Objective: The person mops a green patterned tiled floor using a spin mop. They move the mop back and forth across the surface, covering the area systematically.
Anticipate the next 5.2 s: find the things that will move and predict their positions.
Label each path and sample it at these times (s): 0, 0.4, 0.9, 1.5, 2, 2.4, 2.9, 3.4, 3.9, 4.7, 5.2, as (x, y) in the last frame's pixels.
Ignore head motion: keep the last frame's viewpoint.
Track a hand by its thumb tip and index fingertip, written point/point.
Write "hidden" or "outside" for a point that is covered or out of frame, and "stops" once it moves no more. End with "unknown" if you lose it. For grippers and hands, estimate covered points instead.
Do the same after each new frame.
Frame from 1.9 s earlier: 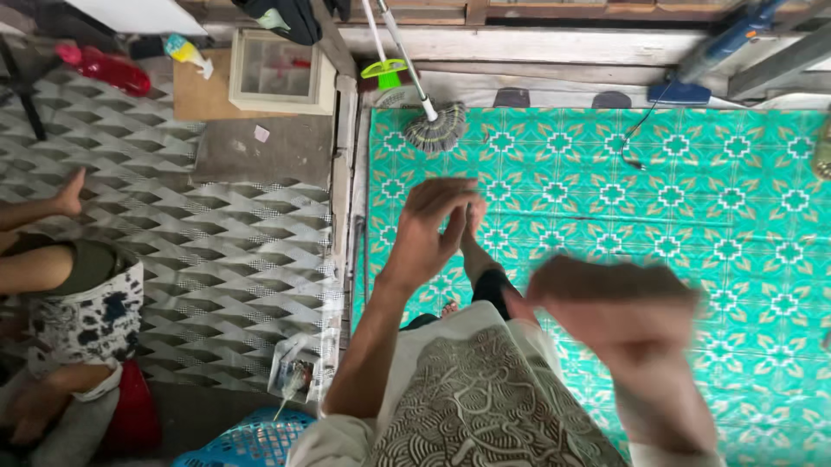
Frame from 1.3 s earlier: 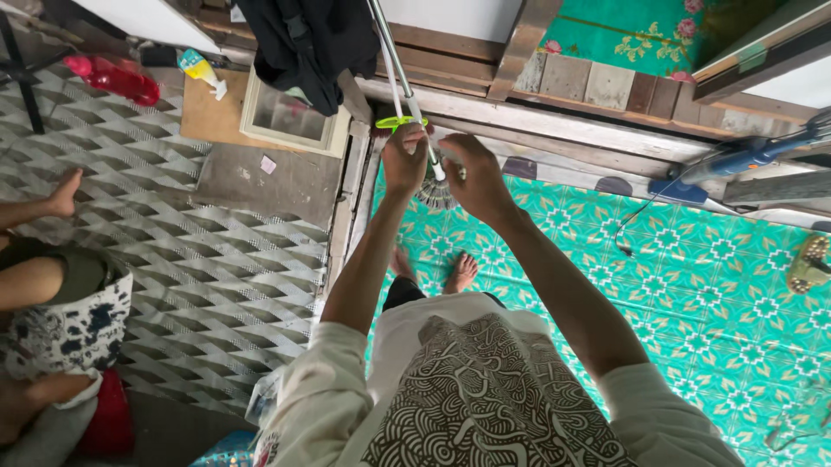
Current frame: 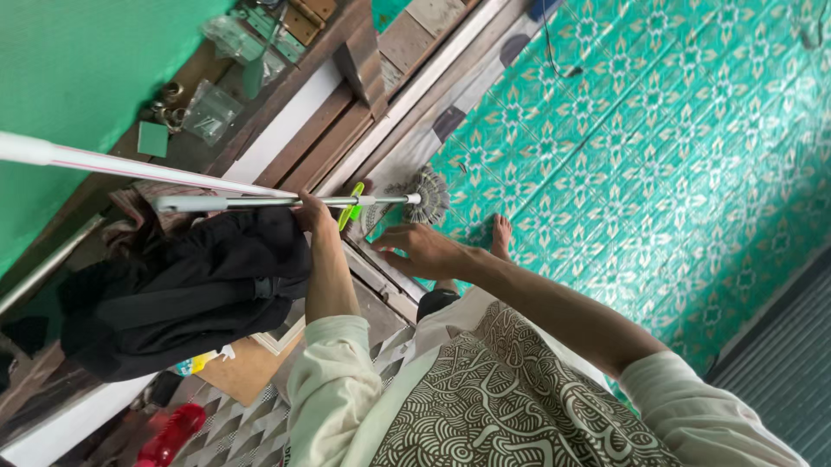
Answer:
gray spin mop: (353, 200) (407, 214) (458, 229) (560, 244) (579, 266) (625, 299) (575, 233) (529, 198) (617, 251) (675, 308) (631, 228)
left hand: (299, 185)/(298, 200) (416, 217)/(411, 213) (513, 263)/(518, 241) (572, 335)/(587, 321) (606, 355)/(619, 345) (594, 330)/(609, 322) (579, 284)/(591, 273) (565, 277)/(573, 262) (675, 339)/(686, 326) (757, 399)/(769, 386) (751, 346)/(760, 332)
right hand: (385, 256)/(374, 249) (423, 201)/(424, 199) (552, 290)/(546, 269) (594, 357)/(594, 345) (604, 395)/(609, 387) (608, 378)/(606, 379) (578, 336)/(584, 333) (588, 342)/(589, 315) (661, 398)/(669, 377) (676, 393)/(684, 397) (673, 357)/(681, 352)

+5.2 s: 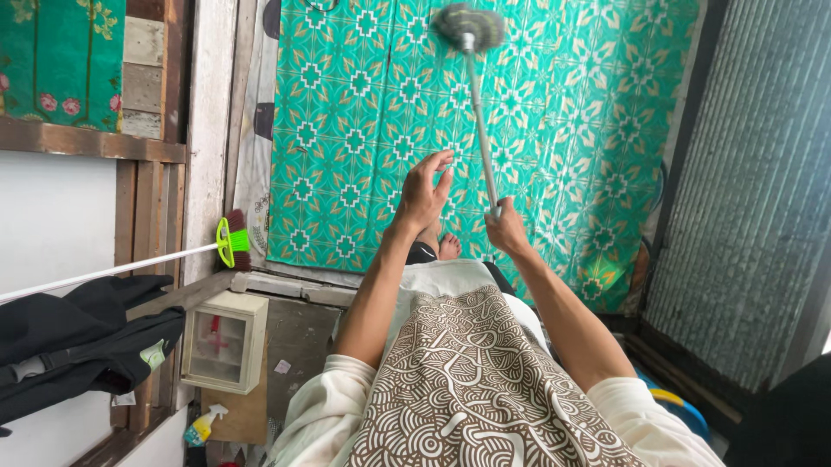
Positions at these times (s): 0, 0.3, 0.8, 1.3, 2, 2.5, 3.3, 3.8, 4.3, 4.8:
gray spin mop: (476, 104) (414, 92) (439, 50) (561, 28) outside outside outside outside outside outside
left hand: (450, 171)/(451, 152) (436, 132)/(435, 112) (426, 91)/(427, 71) (456, 49)/(459, 30) outside outside outside outside outside outside
right hand: (486, 214)/(499, 203) (477, 191)/(476, 170) (503, 157)/(499, 137) (544, 144)/(559, 130) (574, 56)/(584, 51) outside outside outside outside outside

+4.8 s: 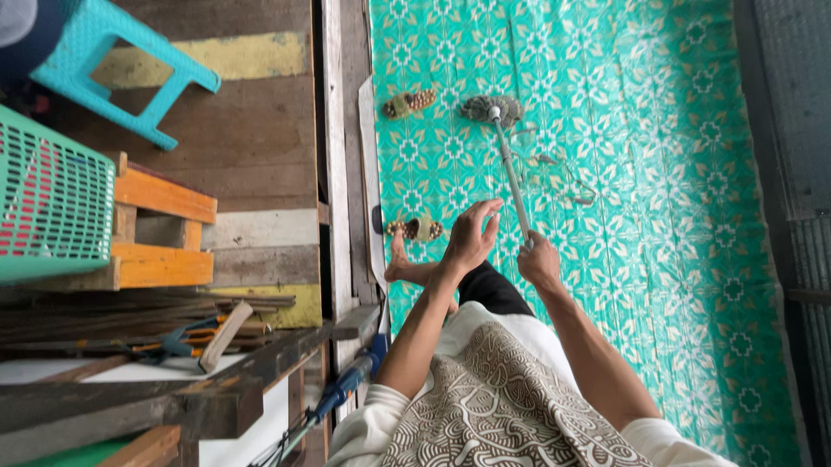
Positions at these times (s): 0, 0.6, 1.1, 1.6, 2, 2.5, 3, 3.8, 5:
gray spin mop: (506, 158) (524, 161) (499, 148) (570, 113) (592, 18) outside outside outside outside
left hand: (498, 214)/(500, 199) (498, 198)/(503, 183) (504, 176)/(509, 161) (518, 112)/(525, 101) outside outside outside outside outside
right hand: (523, 248)/(531, 231) (530, 259)/(539, 243) (524, 245)/(526, 234) (547, 201)/(555, 195) (567, 98)/(574, 97) (577, 47)/(582, 44) (571, 42)/(578, 41) (544, 7)/(552, 5) outside

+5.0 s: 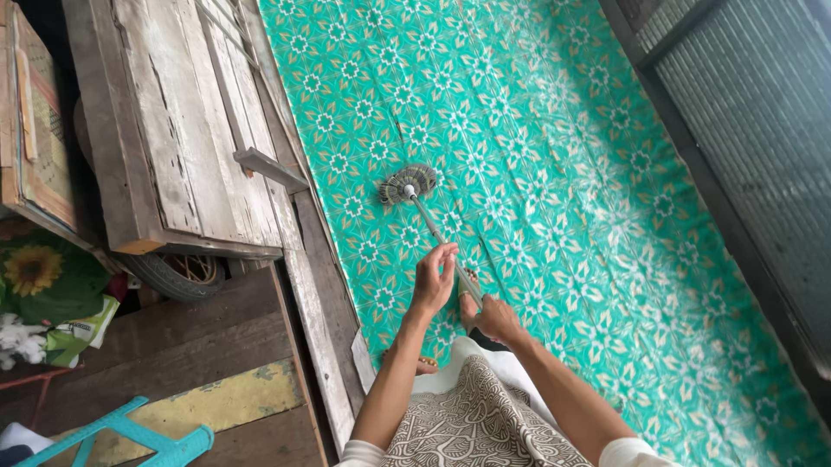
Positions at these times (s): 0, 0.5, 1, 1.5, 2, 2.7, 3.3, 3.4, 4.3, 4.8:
gray spin mop: (434, 230) (454, 172) (509, 153) (431, 151) (358, 129) (369, 101) (476, 16) (488, 5) outside outside
left hand: (452, 254)/(455, 245) (470, 186)/(472, 178) (481, 165)/(480, 160) (447, 141)/(448, 135) (372, 105)/(373, 103) (400, 40)/(400, 40) outside outside outside outside
right hand: (476, 314)/(486, 307) (509, 254)/(506, 244) (521, 233)/(527, 235) (481, 220)/(484, 217) (427, 180)/(427, 171) (449, 144)/(447, 144) (522, 79)/(521, 80) (523, 73)/(526, 76) (469, 12)/(476, 19) (434, 8)/(439, 8)

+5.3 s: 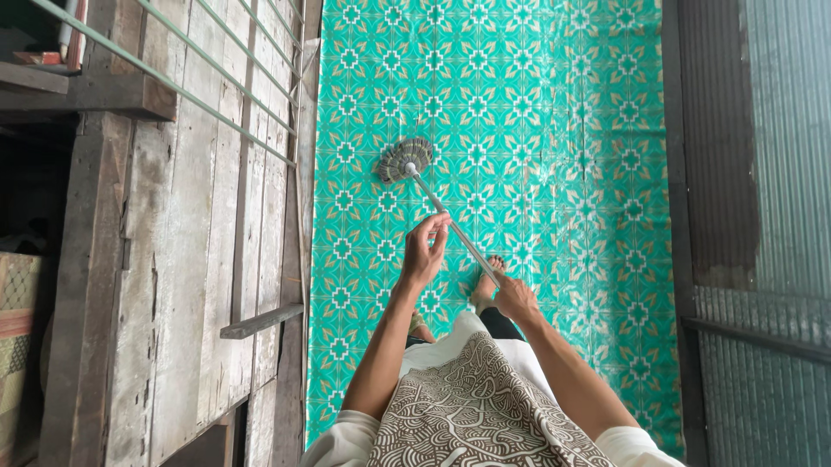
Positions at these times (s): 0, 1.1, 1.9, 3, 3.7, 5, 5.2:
gray spin mop: (439, 208) (608, 129) (487, 105) outside outside outside outside
left hand: (446, 226)/(449, 216) (558, 130)/(558, 122) (521, 97)/(522, 88) outside outside outside outside
right hand: (501, 293)/(492, 271) (603, 216)/(604, 215) (533, 177)/(531, 174) (563, 67)/(572, 66) (553, 21)/(556, 25) outside outside

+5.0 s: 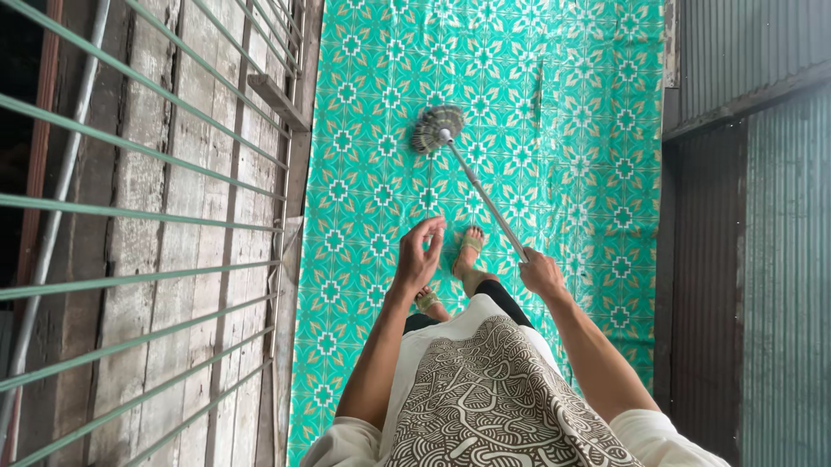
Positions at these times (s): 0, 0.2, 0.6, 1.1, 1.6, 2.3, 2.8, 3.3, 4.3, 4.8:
gray spin mop: (475, 182) (502, 163) (529, 122) (464, 79) (486, 53) (586, 53) (593, 126) (552, 160) (528, 275) (546, 180)
left hand: (442, 230)/(443, 218) (456, 201)/(457, 188) (485, 108)/(488, 99) (516, 60)/(517, 48) (514, 25)/(520, 16) outside (557, 18)/(566, 19) (536, 104)/(546, 105) (521, 124)/(532, 129) (528, 82)/(540, 87)
right hand: (520, 264)/(523, 251) (525, 247)/(531, 239) (515, 196)/(521, 195) (502, 156)/(503, 147) (524, 129)/(524, 117) (538, 115)/(549, 121) (522, 157)/(527, 169) (489, 216)/(501, 217) (455, 257)/(452, 266) (466, 189)/(474, 201)

